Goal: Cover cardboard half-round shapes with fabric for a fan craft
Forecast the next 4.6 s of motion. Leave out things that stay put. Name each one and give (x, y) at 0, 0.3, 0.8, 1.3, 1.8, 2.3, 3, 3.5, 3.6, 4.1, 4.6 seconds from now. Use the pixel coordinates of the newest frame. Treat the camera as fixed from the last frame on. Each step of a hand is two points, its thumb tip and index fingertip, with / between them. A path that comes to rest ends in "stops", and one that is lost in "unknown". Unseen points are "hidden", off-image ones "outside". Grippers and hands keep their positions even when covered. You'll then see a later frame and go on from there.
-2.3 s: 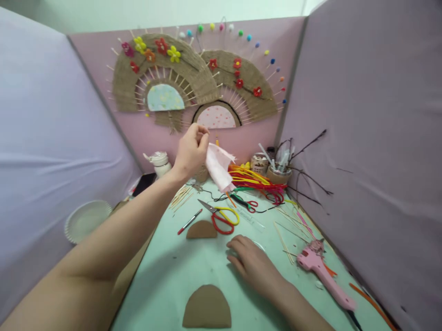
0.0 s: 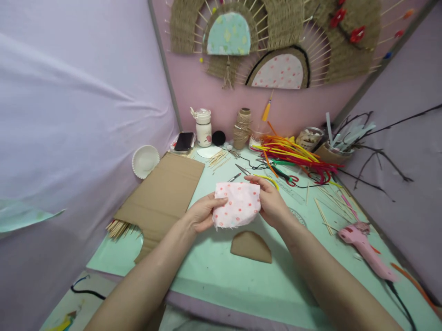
pink polka-dot fabric square: (237, 204) (231, 202) (233, 209) (225, 208) (222, 225) (225, 225) (232, 231) (246, 243) stops
larger cardboard half-round: (251, 246) (251, 246) (251, 246) (251, 246) (251, 246) (251, 246) (275, 234) (262, 233) (247, 237) (248, 236) (291, 232)
left hand: (229, 197)/(235, 189) (224, 194)/(229, 188) (231, 203)/(230, 199) (223, 202)/(229, 201) (210, 210)/(223, 208) (220, 212)/(221, 210) (227, 210)/(228, 211) (229, 243)/(231, 220) (231, 251)/(234, 224) (233, 251)/(233, 221) (236, 224)/(238, 221)
right hand: (247, 188)/(246, 179) (245, 193)/(243, 194) (242, 200)/(248, 207) (244, 218)/(234, 201) (228, 211)/(230, 218) (235, 203)/(236, 210) (274, 236)/(281, 234) (267, 227)/(262, 223) (254, 231)/(248, 226) (255, 245)/(250, 219) (289, 240)/(297, 223)

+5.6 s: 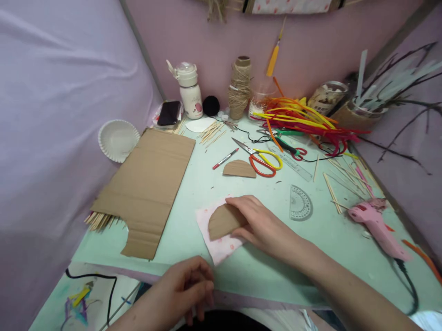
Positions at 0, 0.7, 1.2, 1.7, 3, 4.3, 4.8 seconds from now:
pink polka-dot fabric square: (221, 232) (221, 232) (212, 245) (222, 229) (232, 213) (241, 216) (234, 221)
larger cardboard half-round: (227, 221) (214, 236) (213, 236) (243, 235) (235, 213) stops
left hand: (216, 278)/(214, 281) (186, 248)/(184, 260) (197, 212)/(202, 205) (221, 211)/(224, 213) (229, 225)/(237, 225) (229, 225)/(227, 207) (223, 228)/(233, 210)
right hand: (235, 230)/(224, 202) (226, 245)/(214, 220) (222, 247)/(215, 222) (247, 246)/(245, 218) (259, 228)/(255, 206) (261, 212)/(262, 205) (256, 214)/(255, 210)

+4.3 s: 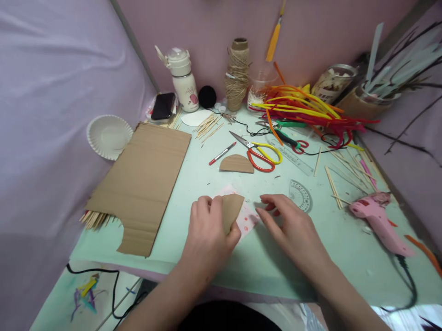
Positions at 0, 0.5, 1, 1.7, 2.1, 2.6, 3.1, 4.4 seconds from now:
pink polka-dot fabric square: (236, 214) (228, 220) (228, 220) (223, 224) (229, 219) stops
larger cardboard half-round: (230, 211) (230, 214) (223, 214) (221, 221) (225, 218) (230, 214) stops
left hand: (225, 223)/(223, 204) (219, 226)/(229, 207) (197, 217)/(196, 199) (212, 237)/(209, 209) (212, 236)/(212, 213) (225, 226)/(230, 223) (225, 225)/(226, 209) (201, 214)/(204, 206)
right hand: (258, 210)/(259, 202) (253, 211)/(253, 207) (254, 211)/(252, 205) (234, 224)/(214, 210) (249, 211)/(234, 188) (263, 198)/(253, 189) (256, 216)/(258, 213) (252, 218)/(254, 213)

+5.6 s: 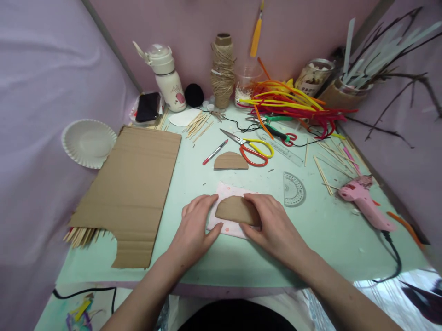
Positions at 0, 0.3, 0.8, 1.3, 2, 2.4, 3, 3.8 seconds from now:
left hand: (217, 221)/(219, 198) (217, 221)/(219, 199) (221, 216)/(231, 205) (232, 219)/(244, 216) (233, 220)/(245, 218) (234, 220)/(245, 218) (234, 221)/(245, 218) (247, 237)/(247, 218)
right hand: (245, 220)/(241, 199) (245, 220)/(241, 199) (266, 214)/(264, 194) (273, 219)/(266, 211) (275, 219)/(276, 208) (273, 219)/(276, 209) (273, 219)/(275, 207) (259, 235)/(254, 212)

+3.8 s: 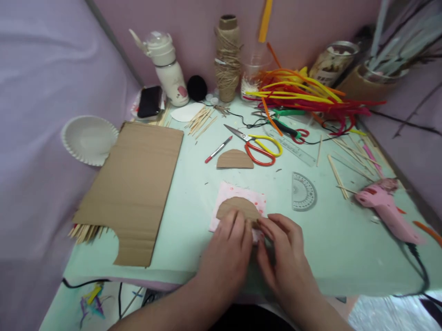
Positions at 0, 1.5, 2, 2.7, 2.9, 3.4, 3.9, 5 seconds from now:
right hand: (263, 240)/(258, 216) (250, 228)/(249, 207) (272, 228)/(272, 209) (275, 224)/(275, 210) (277, 223)/(276, 219) (261, 224)/(261, 230) (268, 239)/(258, 224) (263, 242)/(257, 215)

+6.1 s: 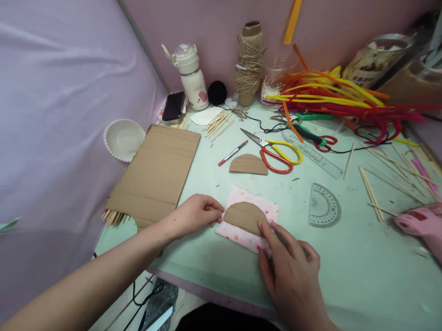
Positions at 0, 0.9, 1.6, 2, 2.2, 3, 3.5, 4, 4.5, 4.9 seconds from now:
larger cardboard half-round: (247, 218) (247, 217) (247, 220) (245, 221) (255, 217) (301, 217) (287, 173) (282, 180) (277, 182) (282, 191)
left hand: (221, 214)/(225, 215) (215, 230)/(231, 215) (228, 238)/(244, 233) (224, 241)/(243, 238) (215, 235)/(225, 232) (215, 233)/(222, 227) (233, 205)/(230, 184) (225, 197)/(221, 180) (228, 204)/(224, 194) (228, 212)/(225, 200)
right hand: (265, 245)/(261, 227) (265, 244)/(260, 225) (266, 243)/(263, 222) (251, 229)/(250, 199) (257, 227)/(265, 198) (319, 221)/(277, 204) (287, 186)/(295, 167) (285, 189)/(290, 172) (279, 194)/(281, 177) (252, 206)/(254, 207)

